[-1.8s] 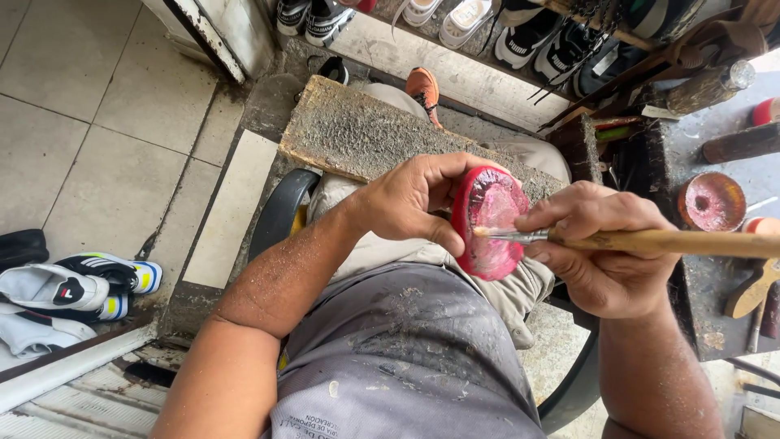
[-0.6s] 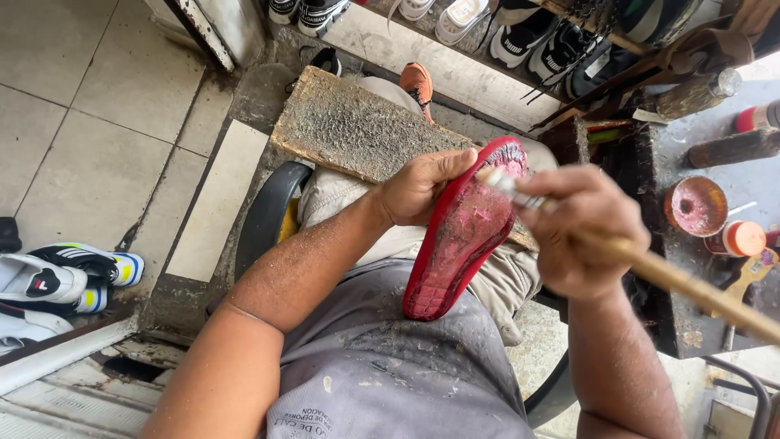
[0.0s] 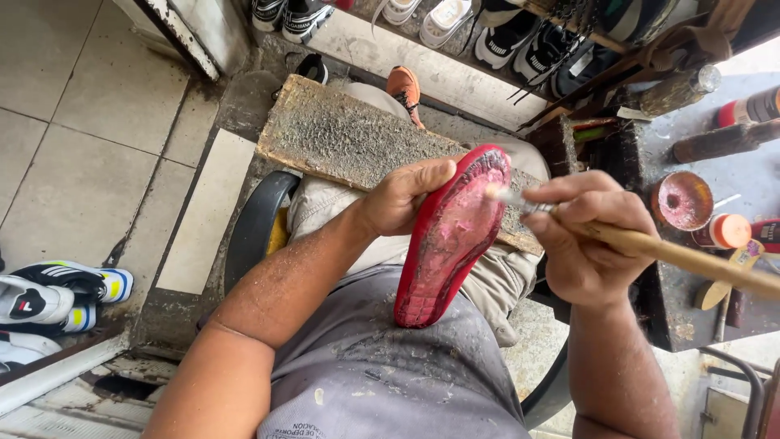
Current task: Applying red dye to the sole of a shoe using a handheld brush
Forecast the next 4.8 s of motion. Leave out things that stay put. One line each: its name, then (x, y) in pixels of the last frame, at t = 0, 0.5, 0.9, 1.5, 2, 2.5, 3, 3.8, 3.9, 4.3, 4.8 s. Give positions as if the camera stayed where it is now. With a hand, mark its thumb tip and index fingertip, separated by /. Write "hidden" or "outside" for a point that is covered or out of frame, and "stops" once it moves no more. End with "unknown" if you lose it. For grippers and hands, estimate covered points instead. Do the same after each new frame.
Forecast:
red shoe sole: (453, 235) (453, 239) (461, 245) (457, 236) (455, 237) (454, 238) (461, 236) (452, 215) (449, 213) (443, 212) (434, 215)
long wooden-handled brush: (640, 244) (664, 228) (667, 221) (605, 244) (588, 253) (602, 256) (651, 201) outside outside outside (762, 212)
left hand: (453, 166)/(487, 173) (447, 177)/(500, 165) (459, 180)/(508, 172) (464, 162)/(466, 198) (469, 160)/(478, 193) (472, 159)/(486, 199) (472, 159)/(480, 191) (435, 163)/(481, 189) (439, 157)/(481, 187) (432, 163)/(470, 198) (435, 169)/(458, 191)
right hand: (537, 212)/(568, 214) (558, 203)/(602, 198) (565, 197)/(606, 192) (509, 229)/(516, 233) (497, 225)/(501, 231) (500, 211)/(508, 220) (551, 183)/(585, 189) (715, 206)/(729, 204) (705, 200)/(717, 198) (720, 182)/(727, 192) (761, 198)/(757, 197)

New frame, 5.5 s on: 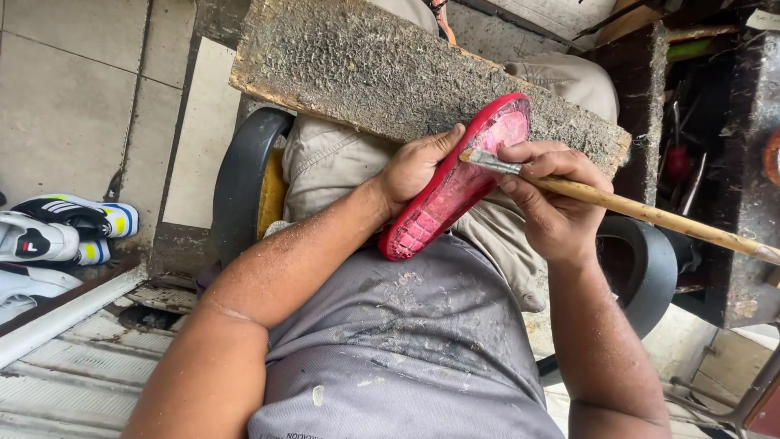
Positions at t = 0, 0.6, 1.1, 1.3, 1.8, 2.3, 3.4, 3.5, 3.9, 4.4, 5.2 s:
long wooden-handled brush: (628, 209) (639, 166) (659, 146) (661, 138) (642, 146) (589, 217) (597, 230) (602, 198) (622, 187) (676, 137) (656, 122)
left hand: (472, 121)/(481, 146) (463, 124)/(477, 142) (462, 126)/(475, 142) (462, 125)/(474, 143) (460, 123)/(474, 142) (459, 124)/(471, 142) (453, 129)/(464, 150) (457, 126)/(468, 146) (460, 125)/(473, 145) (459, 127)/(474, 143) (465, 117)/(481, 134)
right hand: (503, 182)/(533, 175) (525, 134)/(552, 136) (546, 109)/(568, 113) (545, 109)/(567, 111) (524, 130)/(551, 128) (466, 204)/(491, 203) (470, 184)/(491, 202) (477, 176)/(504, 189) (490, 153)/(517, 165) (552, 104)/(576, 111) (522, 125)/(550, 120)

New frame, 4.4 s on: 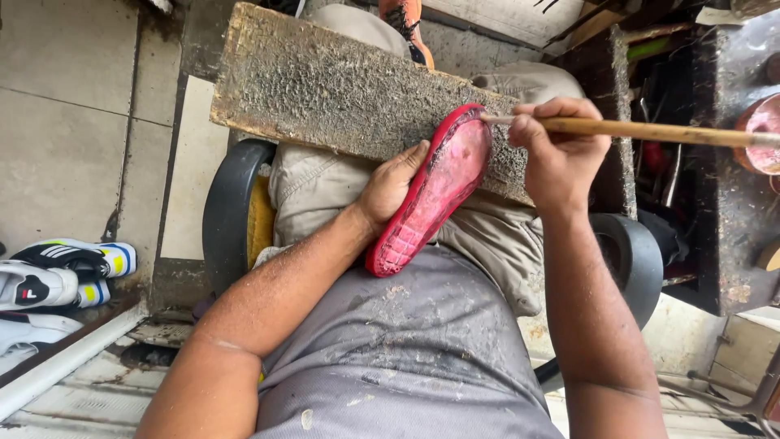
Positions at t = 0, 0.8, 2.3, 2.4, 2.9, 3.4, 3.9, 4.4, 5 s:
long wooden-handled brush: (636, 130) (611, 118) (611, 200) (614, 193) (624, 171) (633, 146) (583, 147) (610, 246) outside
left hand: (432, 138)/(449, 152) (436, 129)/(453, 143) (435, 133)/(451, 147) (434, 132)/(450, 147) (434, 137)/(449, 150) (432, 138)/(450, 150) (438, 136)/(455, 150) (437, 140)/(446, 143) (431, 158)/(459, 169)
right hand: (517, 109)/(541, 113) (487, 132)/(514, 124) (484, 146)/(506, 153) (486, 144)/(508, 153) (491, 130)/(512, 138) (504, 112)/(526, 120) (470, 160)/(497, 152) (444, 231)/(460, 226) outside

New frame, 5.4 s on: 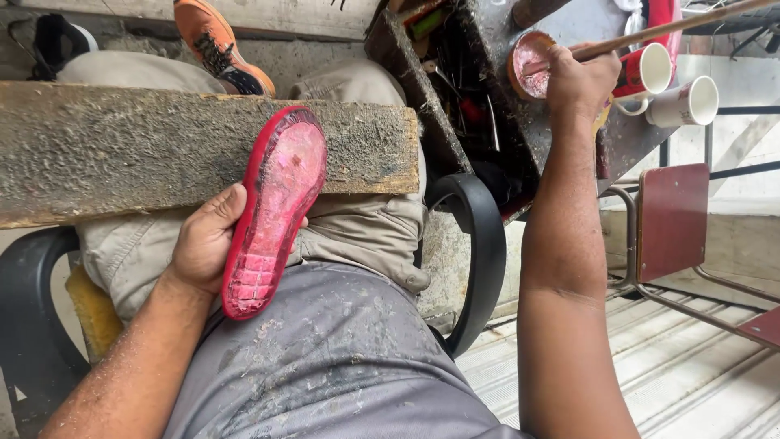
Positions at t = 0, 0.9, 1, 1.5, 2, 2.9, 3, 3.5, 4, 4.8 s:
red shoe sole: (273, 211) (254, 224) (250, 226) (260, 221) (269, 215) (253, 225) (252, 225) (257, 222) (255, 227) (267, 210)
long wooden-handled brush: (652, 33) (400, 260) (382, 289) (362, 309) (362, 291) (338, 289) (345, 284) (364, 307) (367, 301) (370, 332)
left hand: (239, 192)/(280, 188) (234, 195)/(261, 200) (233, 198)/(255, 206) (242, 193)/(266, 203) (249, 189)/(269, 198) (235, 195)/(254, 208) (233, 195)/(253, 208) (239, 194)/(259, 208) (237, 195)/(256, 210) (235, 187)/(273, 189)
right hand: (556, 46)/(568, 50) (330, 282)/(357, 264) (286, 312)/(306, 297) (258, 313)/(279, 311) (256, 282)/(277, 282) (263, 330)/(278, 314) (270, 317)/(291, 292) (264, 325)/(290, 303) (259, 304)/(291, 286) (276, 335)/(295, 320)

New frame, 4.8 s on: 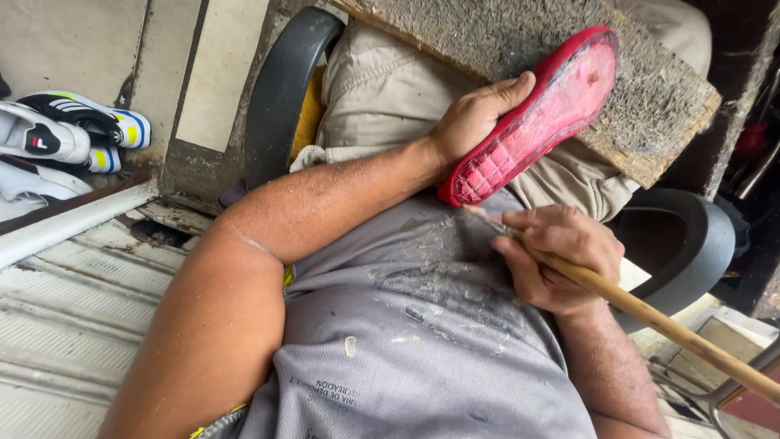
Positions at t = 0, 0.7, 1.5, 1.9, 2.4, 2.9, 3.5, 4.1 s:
red shoe sole: (531, 119) (530, 122) (531, 124) (528, 125) (520, 128) (516, 124) (525, 124) (532, 124)
long wooden-handled brush: (628, 302) (631, 289) (699, 189) outside outside outside (714, 200) (674, 241)
left hand: (529, 78)/(549, 102) (533, 80)/(546, 104) (536, 86)/(549, 103) (520, 86)/(538, 97) (516, 83)/(529, 91) (513, 87)/(528, 96) (513, 81)/(523, 96) (536, 86)/(547, 97)
right hand: (505, 241)/(537, 241) (494, 222)/(531, 224) (564, 142)/(601, 149) (652, 57)/(691, 66) (665, 54)/(695, 64) (626, 85)/(659, 84) (559, 154)/(580, 164) (543, 172)/(558, 184)

